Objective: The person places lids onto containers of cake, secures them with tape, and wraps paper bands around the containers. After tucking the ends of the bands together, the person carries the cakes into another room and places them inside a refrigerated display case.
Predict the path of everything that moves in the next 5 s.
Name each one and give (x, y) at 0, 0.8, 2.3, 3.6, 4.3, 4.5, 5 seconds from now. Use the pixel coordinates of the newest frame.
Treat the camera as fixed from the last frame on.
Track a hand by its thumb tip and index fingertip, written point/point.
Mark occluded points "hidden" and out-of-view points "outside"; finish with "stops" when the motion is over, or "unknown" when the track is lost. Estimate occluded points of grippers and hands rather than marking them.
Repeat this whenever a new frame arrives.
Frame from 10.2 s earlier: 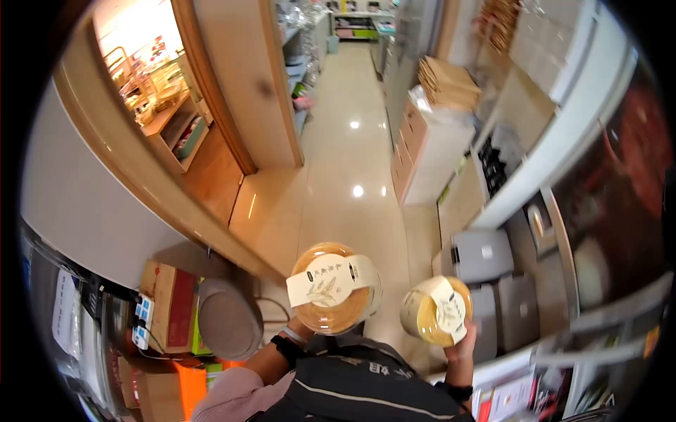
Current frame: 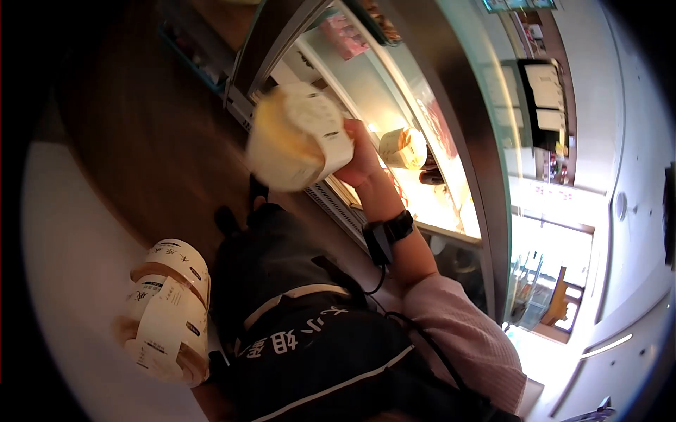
round cake container with paper band: (298, 137) (370, 52) (370, 52) (370, 52) (370, 52) hidden hidden
round cake container with paper band: (167, 329) (160, 327) (355, 114) (398, 96) stops
round cake container with paper band: (174, 268) (168, 262) (181, 245) (192, 240) (349, 90) (356, 79) (355, 78)
left hand: (172, 351)/(145, 326) (166, 335)/(147, 307) (141, 247)/(154, 229) (148, 232)/(165, 214) (183, 216)/(199, 201) (192, 227)/(209, 213) (191, 216)/(209, 205)
right hand: (350, 114)/(317, 106) (395, 74)/(400, 76) (384, 129)/(357, 115) (281, 135)/(280, 128) (379, 93)/(360, 85) (381, 80)/(366, 75) (424, 165)/(389, 169)

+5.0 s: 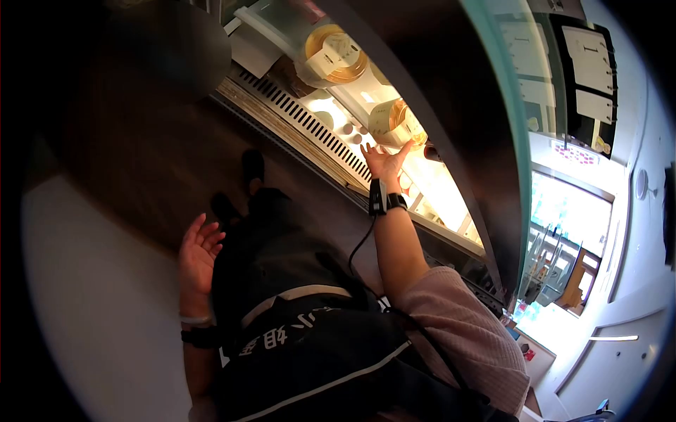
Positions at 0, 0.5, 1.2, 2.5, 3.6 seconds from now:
left hand: (189, 228)/(204, 213) (192, 224)/(204, 210) (230, 135)/(245, 130) (71, 175)/(83, 164) unknown
right hand: (412, 139)/(381, 142) (356, 129)/(359, 125) (437, 246)/(445, 239) (246, 63)/(265, 53) (144, 105)/(156, 99)

